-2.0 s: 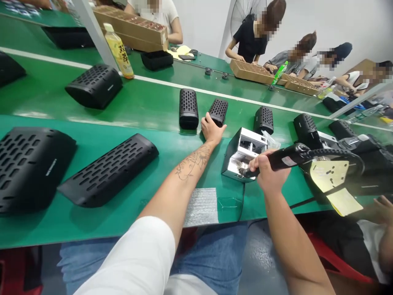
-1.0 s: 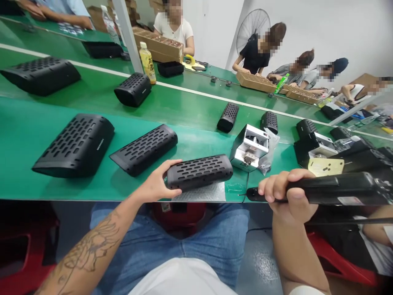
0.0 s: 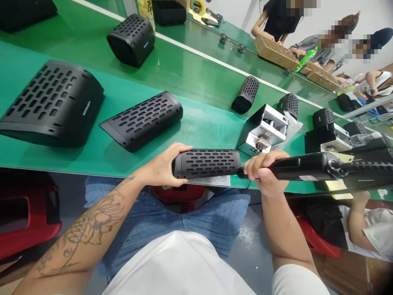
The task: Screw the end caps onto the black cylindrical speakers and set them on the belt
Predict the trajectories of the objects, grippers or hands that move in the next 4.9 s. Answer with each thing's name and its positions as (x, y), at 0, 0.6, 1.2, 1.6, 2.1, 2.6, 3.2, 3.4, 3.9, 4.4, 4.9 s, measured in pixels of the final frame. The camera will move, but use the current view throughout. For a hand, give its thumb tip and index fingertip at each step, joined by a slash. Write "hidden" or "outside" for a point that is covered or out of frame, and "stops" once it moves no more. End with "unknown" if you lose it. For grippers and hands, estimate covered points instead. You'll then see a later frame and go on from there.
black electric screwdriver: (294, 168) (320, 134) (323, 168) (272, 166) (262, 171) (324, 142) (327, 150) (290, 195) (225, 178) (225, 171) (312, 123)
left hand: (185, 179)/(192, 148) (184, 179)/(188, 147) (191, 181)/(189, 146) (192, 182)/(191, 147) (194, 182)/(192, 147) (192, 180)/(189, 146) (193, 183)/(190, 144) (195, 183)/(192, 144) (198, 182)/(194, 145) (197, 181)/(194, 144) (209, 222)/(213, 205)
right hand: (258, 169)/(265, 168) (306, 122)/(304, 128) (327, 172)/(293, 154) (254, 179)/(243, 165) (222, 181)/(231, 174) (294, 128)/(287, 132) (310, 136)/(299, 138) (256, 202)/(245, 177) (173, 185)/(200, 176) (169, 191)/(196, 173) (294, 109)/(291, 119)

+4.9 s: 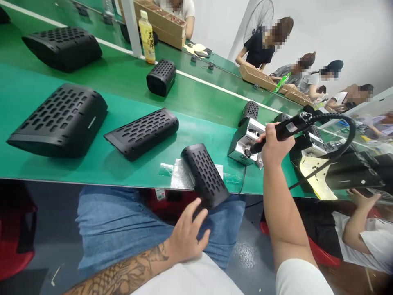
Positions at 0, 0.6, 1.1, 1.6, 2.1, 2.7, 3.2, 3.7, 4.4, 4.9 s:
black electric screwdriver: (284, 131) (306, 157) (279, 169) (274, 169) (288, 160) (288, 144) (259, 169) (252, 164) (281, 144) (280, 140)
left hand: (205, 231)/(208, 210) (206, 183)/(212, 155) (206, 182)/(210, 155) (207, 182)/(210, 155) (207, 183)/(209, 155) (190, 186)/(185, 153) (192, 186)/(186, 153) (193, 185)/(187, 153) (192, 188)/(182, 153) (193, 190)/(183, 152)
right hand: (268, 121)/(269, 128) (288, 149)/(284, 151) (255, 165)/(257, 166) (245, 169)/(252, 173) (267, 155)/(266, 156) (278, 135)/(277, 140) (238, 172)/(239, 161) (218, 169)/(231, 169) (259, 137)/(259, 142) (270, 130)/(271, 137)

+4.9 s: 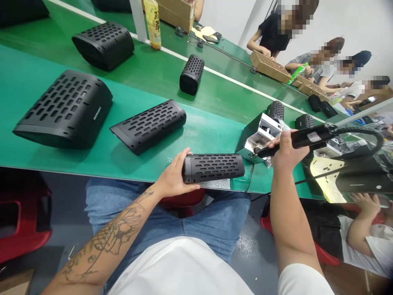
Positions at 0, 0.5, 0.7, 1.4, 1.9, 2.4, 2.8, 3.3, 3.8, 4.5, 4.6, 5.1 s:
black electric screwdriver: (298, 140) (247, 174) (231, 174) (232, 177) (307, 133) (312, 150) (316, 159) (380, 219) (298, 185) (287, 183) (288, 185) (297, 137)
black cylindrical speaker: (213, 167) (210, 167) (209, 168) (207, 170) (223, 111) (237, 93) (242, 102) stops
black cylindrical speaker: (192, 75) (192, 75) (192, 75) (192, 75) (192, 75) (192, 75) (228, 65) (214, 170) (208, 173) (207, 171) (206, 171) (214, 169)
left hand: (199, 185)/(190, 147) (203, 185)/(195, 148) (204, 186)/(196, 148) (201, 187)/(195, 148) (217, 129)/(198, 109) (229, 95)/(217, 80) (214, 82)/(202, 75) (184, 181)/(198, 155) (184, 183)/(198, 158) (185, 183)/(198, 159) (184, 183)/(198, 159) (195, 186)/(197, 152)
right hand: (288, 128)/(286, 135) (220, 199)/(218, 169) (201, 191)/(210, 172) (191, 204)/(206, 180) (289, 122)/(288, 130) (295, 144)/(293, 146) (295, 152)/(294, 151) (337, 210)/(323, 199) (268, 178)/(270, 177) (247, 187)/(258, 187) (251, 189)/(260, 188) (283, 125)/(286, 133)

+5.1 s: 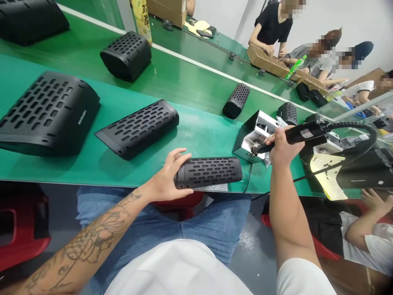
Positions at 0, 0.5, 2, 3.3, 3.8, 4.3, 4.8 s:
black electric screwdriver: (295, 135) (313, 181) (297, 134) (226, 188) (242, 184) (293, 136) (326, 177)
black cylindrical speaker: (208, 172) (209, 171) (209, 172) (204, 171) (203, 170) (204, 182) (198, 164)
left hand: (190, 189)/(191, 154) (190, 190)/(188, 151) (189, 189)/(188, 158) (195, 189)/(192, 156) (199, 196)/(179, 166) (212, 211)/(232, 210) (208, 180)/(217, 152)
right hand: (280, 123)/(283, 131) (320, 189)/(288, 167) (288, 119)/(284, 131) (179, 207)/(197, 189) (215, 202)/(215, 179) (283, 123)/(280, 131) (305, 169)/(292, 163)

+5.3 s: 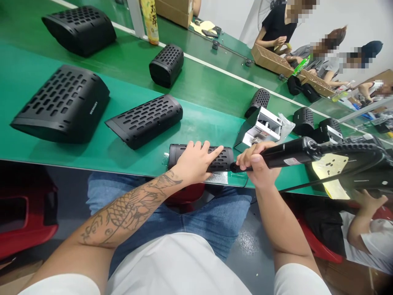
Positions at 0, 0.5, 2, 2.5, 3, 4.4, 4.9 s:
black electric screwdriver: (278, 156) (273, 157) (252, 157) (246, 156) (296, 125) (211, 164) (223, 155)
black cylindrical speaker: (201, 158) (200, 157) (196, 161) (195, 161) (203, 161) (188, 164) (188, 165)
left hand: (210, 173)/(220, 147) (210, 173)/(220, 148) (190, 176)/(188, 142) (190, 176)/(188, 141) (191, 179)/(186, 146) (196, 182)/(192, 144) (191, 182)/(189, 150)
right hand: (250, 154)/(255, 154) (240, 164)/(247, 161) (219, 158)/(230, 156) (208, 165)/(223, 163) (276, 113)/(278, 123) (165, 181)/(191, 168) (196, 176)/(203, 159)

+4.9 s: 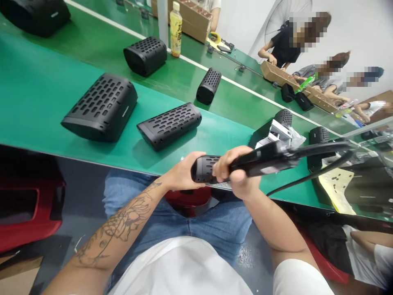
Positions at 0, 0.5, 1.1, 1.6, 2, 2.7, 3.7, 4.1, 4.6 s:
black electric screwdriver: (258, 162) (314, 142) (325, 153) (367, 205) (373, 215) (319, 192) (332, 172) (307, 142) (331, 178)
black cylindrical speaker: (212, 169) (247, 109) (254, 104) stops
black cylindrical speaker: (209, 86) (209, 86) (224, 84) (272, 115) (237, 177) (235, 175) (238, 169) (236, 165) (230, 168)
left hand: (205, 186)/(206, 154) (237, 126)/(224, 108) (226, 97)/(210, 77) (224, 134)/(229, 108) (201, 186)/(218, 160) (203, 186)/(219, 160) (208, 183)/(220, 157) (208, 184)/(220, 154) (205, 185)/(206, 150)
right hand: (239, 179)/(233, 165) (301, 132)/(297, 139) (310, 149)/(303, 149) (359, 221)/(347, 203) (335, 208)/(327, 200) (281, 189)/(285, 190) (320, 171)/(303, 166) (297, 131)/(295, 139) (341, 185)/(303, 165)

